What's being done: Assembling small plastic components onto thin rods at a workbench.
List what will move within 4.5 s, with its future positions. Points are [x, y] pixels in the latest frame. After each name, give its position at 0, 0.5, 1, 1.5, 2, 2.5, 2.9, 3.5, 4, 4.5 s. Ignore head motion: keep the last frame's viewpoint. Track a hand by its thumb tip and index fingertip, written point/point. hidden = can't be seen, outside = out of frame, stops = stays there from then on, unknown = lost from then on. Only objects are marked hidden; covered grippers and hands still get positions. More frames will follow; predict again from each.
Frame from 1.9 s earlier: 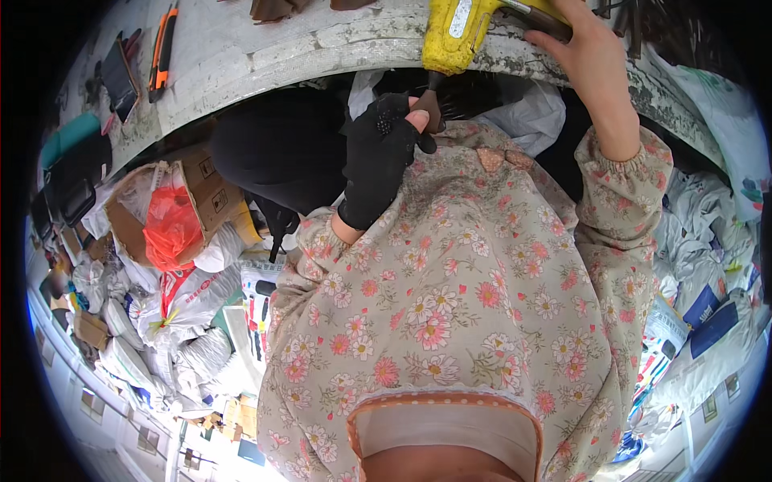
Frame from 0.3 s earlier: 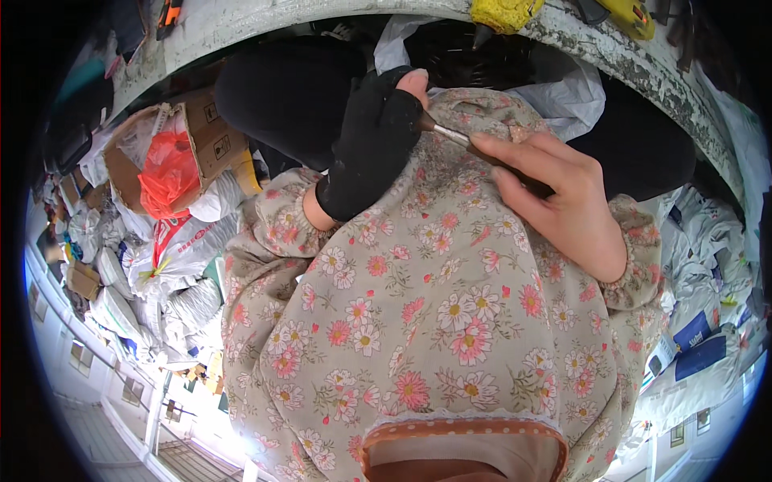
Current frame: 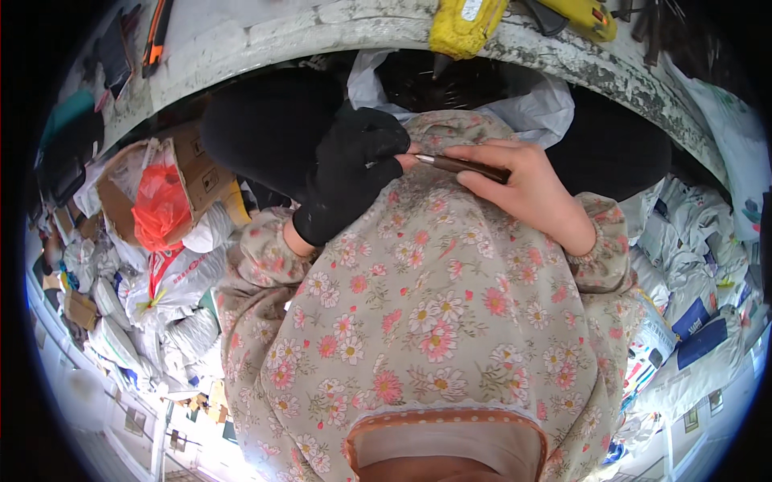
yellow hot glue gun: [470, 17] [470, 17] [470, 17] [470, 17] outside stops
brown rod with metal tip: hidden hidden [657, 16] [681, 51] [553, 1] [536, 8] [480, 146] [488, 158] [487, 157] [439, 91]
small brown leaf-shaped piece: hidden hidden hidden [423, 103] [439, 93] [424, 102] [401, 106] [409, 130] [428, 137] hidden
left hand: [411, 157]/[412, 142] [389, 39]/[388, 16] outside [414, 106]/[416, 93] [429, 94]/[431, 85] [403, 93]/[414, 94] [379, 63]/[398, 104] [397, 84]/[405, 109] [418, 122]/[420, 118] [393, 79]/[390, 58]
right hand: [470, 172]/[452, 146] [448, 87]/[441, 72] [646, 22]/[659, 14] [658, 48]/[658, 29] [551, 33]/outside [548, 44]/outside [510, 182]/[491, 140] [525, 190]/[495, 155] [485, 171]/[463, 141] [450, 106]/[441, 90]

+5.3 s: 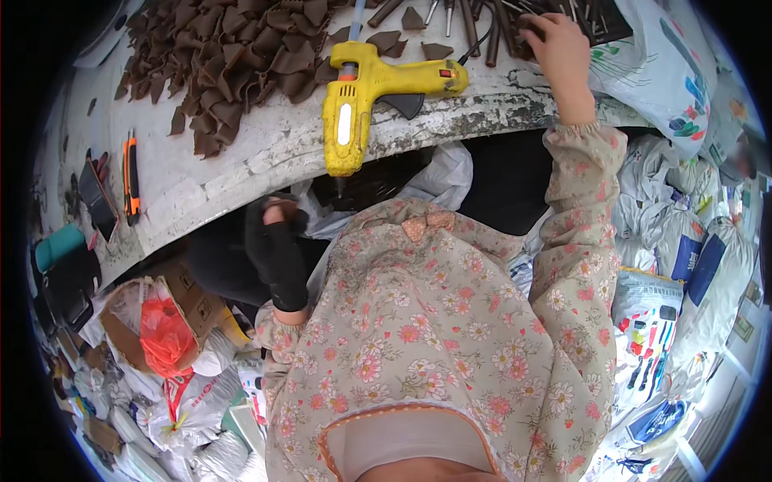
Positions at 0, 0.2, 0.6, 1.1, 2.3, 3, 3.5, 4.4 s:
brown rod with metal tip: [531, 27] [555, 37] [512, 62] [404, 83] [386, 163] [394, 245] [394, 234] hidden
small brown leaf-shaped piece: [285, 206] [332, 203] [348, 205] [346, 198] [325, 215] [347, 244] [352, 240] hidden
left hand: [268, 207]/[284, 201] [323, 210]/[325, 204] [342, 211]/[339, 200] [341, 206]/[338, 195] [300, 197]/[324, 204] [324, 212]/[339, 216] [361, 243]/[351, 230] [236, 97]/[236, 85]
right hand: [531, 33]/[530, 17] [561, 40]/[559, 23] [520, 84]/[518, 43] [413, 115]/[419, 50] [416, 184]/[391, 154] [427, 253]/[384, 239] [405, 235]/[382, 221] [479, 99]/[474, 81]

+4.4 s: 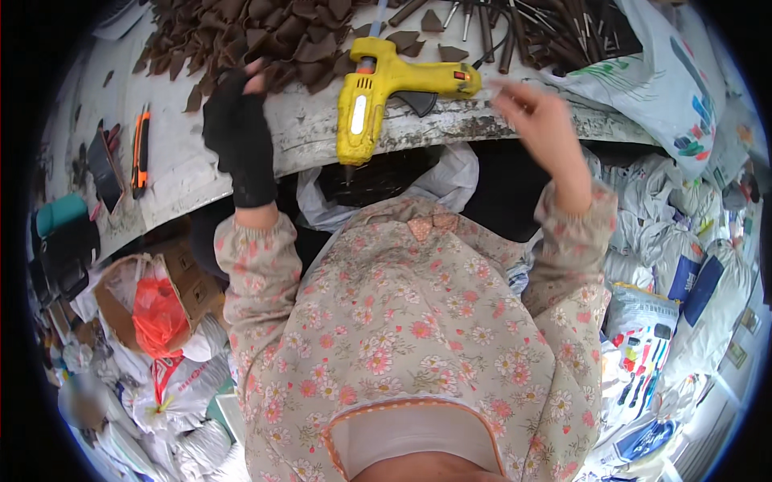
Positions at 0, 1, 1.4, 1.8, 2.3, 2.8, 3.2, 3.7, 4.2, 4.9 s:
brown rod with metal tip: hidden [442, 61] [436, 70] [434, 77] [397, 223] [397, 244] [403, 238] [358, 182] hidden hidden
small brown leaf-shaped piece: hidden [358, 195] [359, 191] [357, 193] [339, 211] [351, 237] [362, 234] hidden hidden hidden
small brown leaf-shaped piece: hidden hidden hidden hidden hidden hidden hidden hidden [303, 103] [357, 199]
left hand: [259, 78]/[260, 66] [350, 201]/[351, 191] [352, 195]/[355, 187] [345, 195]/[352, 191] [312, 184]/[331, 202] [329, 211]/[347, 220] [353, 219]/[359, 217] [315, 155]/[306, 145] [297, 102]/[294, 83] [349, 205]/[346, 192]
right hand: [493, 105]/[490, 87] [434, 92]/[453, 42] [425, 106]/[440, 54] [433, 104]/[439, 63] [426, 238]/[402, 213] [413, 256]/[383, 239] [411, 245]/[389, 227] [371, 189]/[366, 179] [442, 104]/[439, 102] [446, 78]/[443, 46]

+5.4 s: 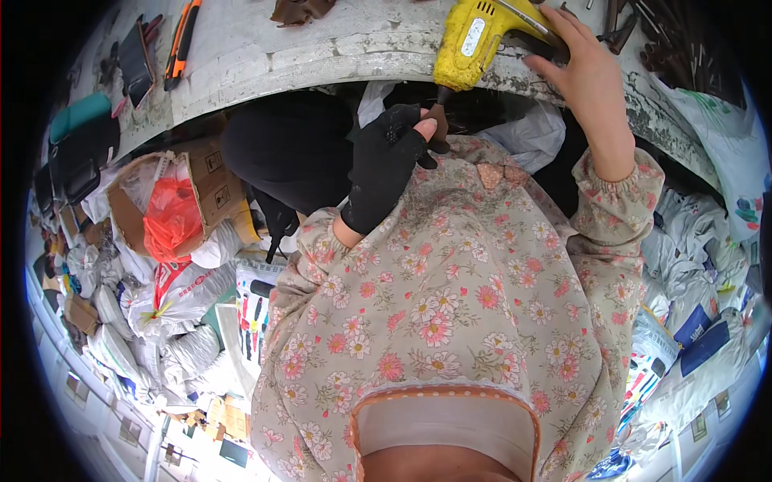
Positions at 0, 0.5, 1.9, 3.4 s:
brown rod with metal tip: [539, 28] [529, 38] [458, 155] hidden
small brown leaf-shaped piece: [437, 120] [424, 129] [415, 146] hidden
left hand: [428, 123]/[429, 112] [407, 114]/[416, 122] [416, 157]/[414, 143] [411, 124]/[410, 109]
right hand: [539, 63]/[555, 9] [534, 66]/[536, 30] [455, 164]/[443, 142] [671, 66]/[669, 53]

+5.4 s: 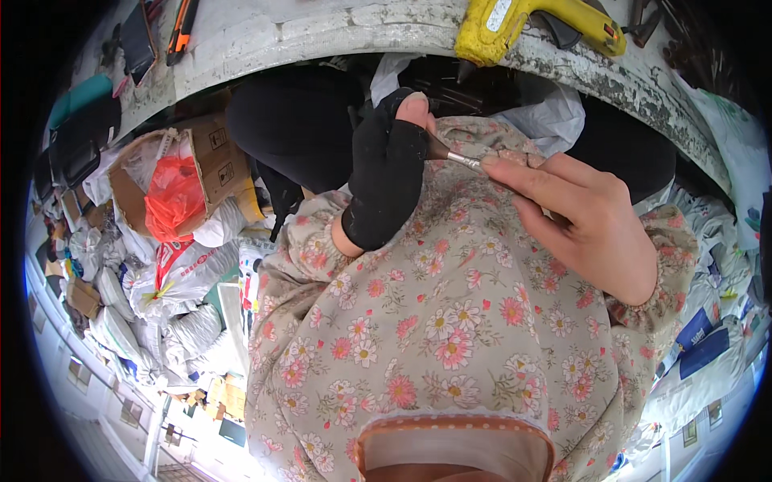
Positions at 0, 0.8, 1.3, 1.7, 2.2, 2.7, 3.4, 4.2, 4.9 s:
brown rod with metal tip: [501, 175] [464, 100] hidden hidden hidden hidden hidden hidden hidden
brown rod with metal tip: hidden hidden hidden outside [708, 68] [571, 16] [547, 48] [513, 163] [470, 106]
small brown leaf-shaped piece: hidden hidden hidden [413, 7] [442, 93] [454, 101] [441, 104] [441, 134] hidden
left hand: [414, 95]/[432, 122] [424, 71]/[428, 52] outside [405, 20]/outside [429, 96]/[428, 84] [446, 102]/[448, 95] [423, 87]/[436, 97] [436, 81]/[445, 106] [434, 100]/[430, 83]
right hand: [528, 202]/[497, 164] [467, 113]/[457, 98] [552, 108]/[539, 94] unknown

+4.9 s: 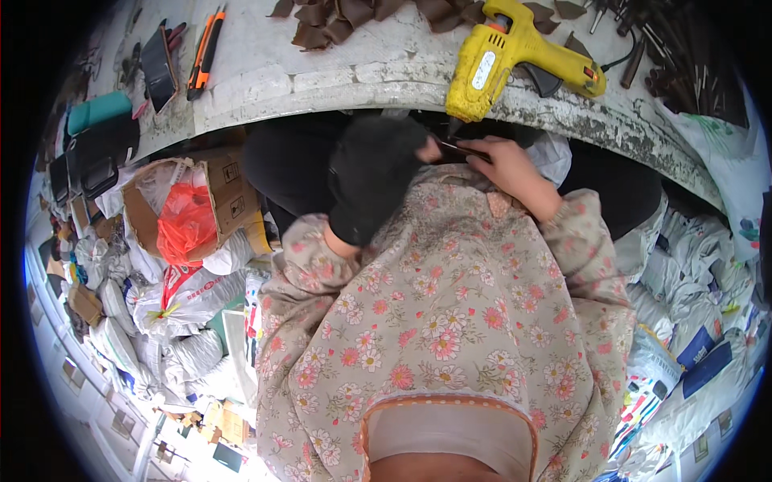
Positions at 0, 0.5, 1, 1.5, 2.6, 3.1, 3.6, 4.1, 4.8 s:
brown rod with metal tip: hidden hidden [651, 43] [645, 108] [528, 76] [483, 188] [476, 209] [476, 203] hidden
small brown leaf-shaped piece: hidden [350, 18] [390, 52] [428, 138] [431, 150] [415, 152] [419, 184] [416, 186] hidden
left hand: [428, 151]/[424, 136] [336, 16]/outside [378, 77]/[369, 59] [418, 146]/[417, 133] [415, 144]/[423, 140] [399, 123]/[412, 140] [408, 145]/[421, 154] [429, 190]/[430, 181] [387, 54]/[385, 31]
right hand: [472, 163]/[460, 145] [497, 178]/[482, 161] [648, 44]/[650, 35] [638, 95]/[644, 78] [539, 106]/[545, 64] [505, 214]/[485, 181] [500, 232]/[470, 201] [480, 217]/[464, 189] [468, 167]/[459, 151]

